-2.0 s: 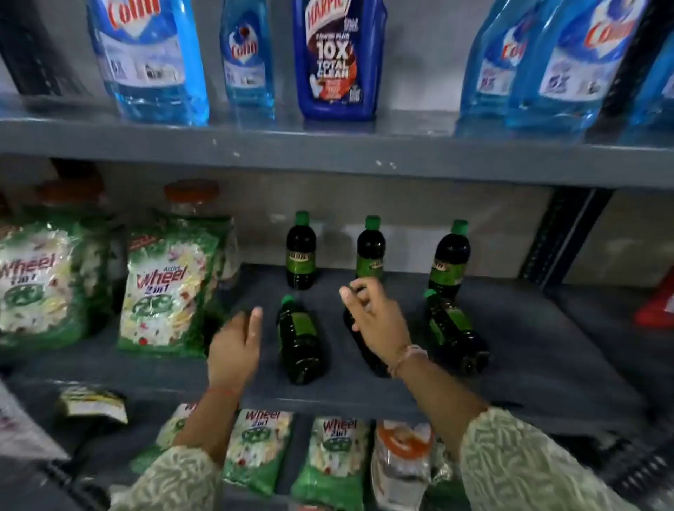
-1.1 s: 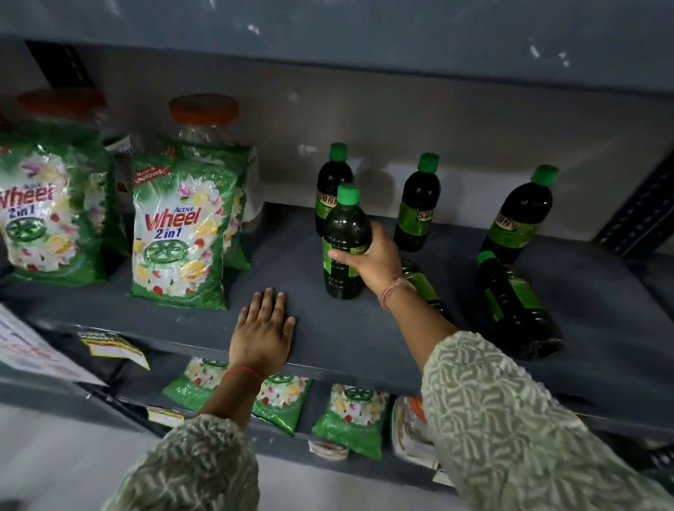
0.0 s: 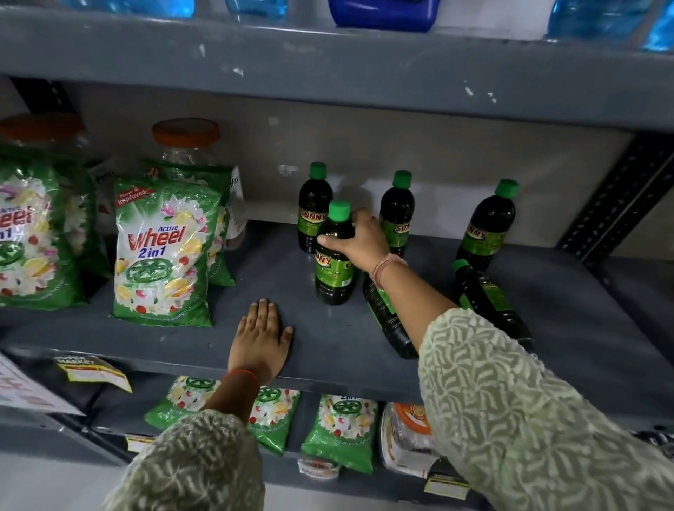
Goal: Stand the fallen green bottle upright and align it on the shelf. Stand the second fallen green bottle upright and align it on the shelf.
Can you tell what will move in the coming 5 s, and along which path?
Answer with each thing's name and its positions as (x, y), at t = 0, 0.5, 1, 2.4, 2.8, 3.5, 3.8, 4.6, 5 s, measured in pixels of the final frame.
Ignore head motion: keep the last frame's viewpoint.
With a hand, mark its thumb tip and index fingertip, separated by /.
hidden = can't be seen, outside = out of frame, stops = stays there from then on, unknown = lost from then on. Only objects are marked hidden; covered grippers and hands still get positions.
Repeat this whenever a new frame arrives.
dark green Sunny bottle with green cap: (335, 257) (338, 257) (333, 299) (326, 318) stops
dark green Sunny bottle with green cap: (388, 313) (388, 313) (388, 313) (399, 274) (401, 274) (400, 277) (403, 275) (399, 324) (398, 326)
right hand: (317, 239)/(345, 220) (328, 237)/(335, 229) (326, 280)/(328, 266) (380, 249)/(420, 239) (379, 255)/(418, 237) (408, 247)/(429, 229) (397, 264)/(414, 235) (400, 314)/(404, 284) (449, 287)/(465, 267)

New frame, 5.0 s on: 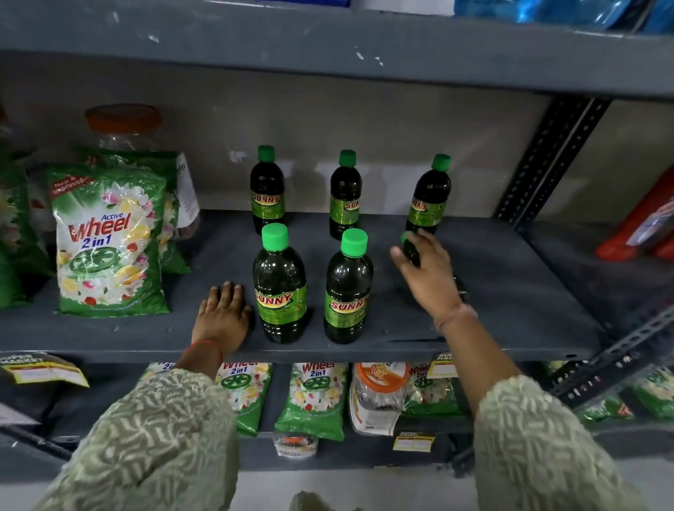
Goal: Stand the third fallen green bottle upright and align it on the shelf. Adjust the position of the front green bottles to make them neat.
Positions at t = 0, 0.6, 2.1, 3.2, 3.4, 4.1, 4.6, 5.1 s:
dark green Sunny bottle with green cap: (349, 290) (349, 290) (349, 290) (349, 290) (349, 290) (346, 290) (360, 293) (363, 291)
dark green Sunny bottle with green cap: (434, 276) (422, 251) (415, 248) (416, 290) (416, 290) (413, 293) (474, 300) (493, 299)
left hand: (247, 304)/(238, 281) (246, 305)/(237, 280) (246, 304)/(237, 282) (247, 304)/(237, 282) (247, 303)/(236, 282) (382, 340)/(326, 310) (376, 340)/(340, 313) (370, 350)/(325, 313)
right hand: (390, 250)/(405, 233) (394, 263)/(434, 253) (404, 224)/(435, 211) (419, 274)/(420, 249) (417, 273)/(420, 250) (384, 341)/(427, 303) (444, 343)/(480, 317) (459, 347)/(498, 336)

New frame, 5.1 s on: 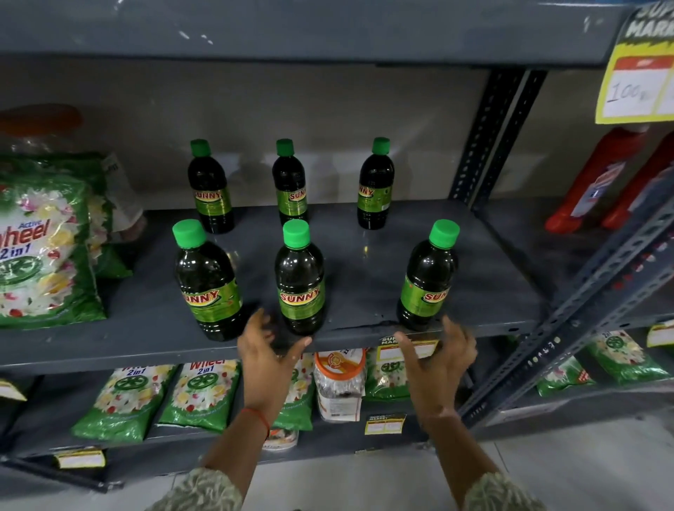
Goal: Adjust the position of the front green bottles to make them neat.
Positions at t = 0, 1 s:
dark green Sunny bottle with green cap: (209, 284) (179, 288)
left hand: (309, 340)/(263, 307) (214, 334)/(168, 312)
right hand: (393, 330)/(436, 316) (282, 339)/(317, 293)

